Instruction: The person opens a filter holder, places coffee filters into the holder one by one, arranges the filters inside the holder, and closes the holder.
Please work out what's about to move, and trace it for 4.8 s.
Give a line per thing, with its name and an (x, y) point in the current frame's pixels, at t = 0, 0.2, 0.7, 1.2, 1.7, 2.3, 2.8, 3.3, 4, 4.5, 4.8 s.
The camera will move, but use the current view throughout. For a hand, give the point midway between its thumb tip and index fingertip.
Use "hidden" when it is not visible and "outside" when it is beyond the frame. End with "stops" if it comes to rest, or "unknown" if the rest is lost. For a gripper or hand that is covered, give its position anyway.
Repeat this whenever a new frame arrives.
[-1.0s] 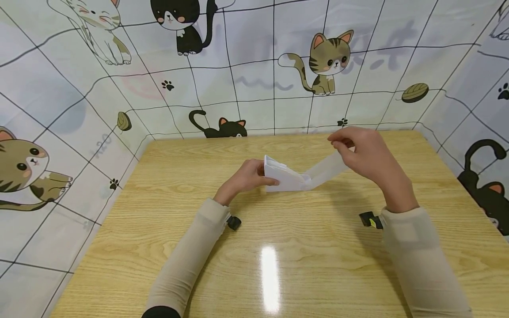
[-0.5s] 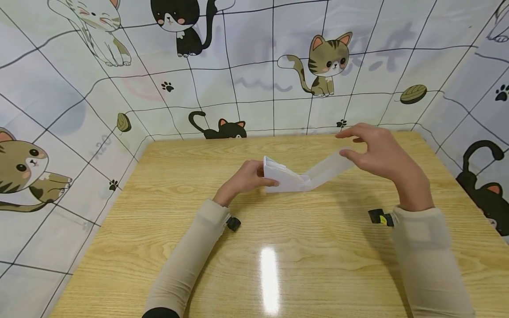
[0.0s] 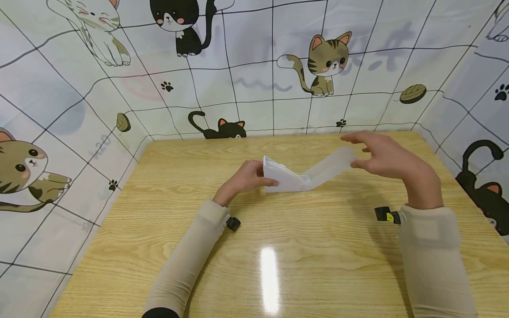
right hand: (349, 152) (351, 152) (351, 155) (351, 155) (349, 153) (346, 152) (344, 151) (342, 150) stops

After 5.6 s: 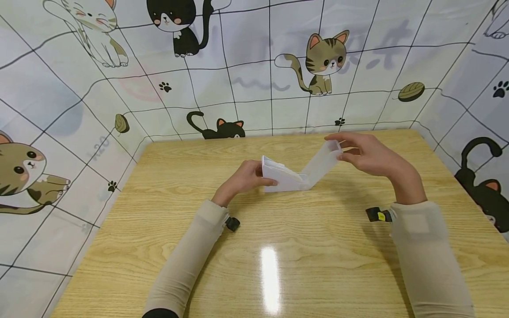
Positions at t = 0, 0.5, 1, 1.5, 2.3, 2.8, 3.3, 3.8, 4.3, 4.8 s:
right hand: (335, 148) (334, 147) (332, 147) (329, 147) (324, 146) (322, 146) (320, 146) (318, 146) (313, 147) (310, 148)

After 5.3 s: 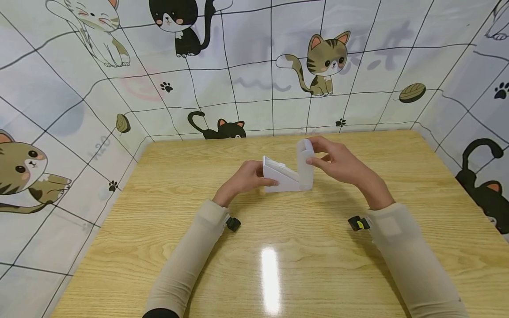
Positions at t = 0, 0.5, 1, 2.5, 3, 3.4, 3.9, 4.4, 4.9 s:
right hand: (308, 151) (306, 154) (304, 156) (298, 162) (297, 166) (297, 169) stops

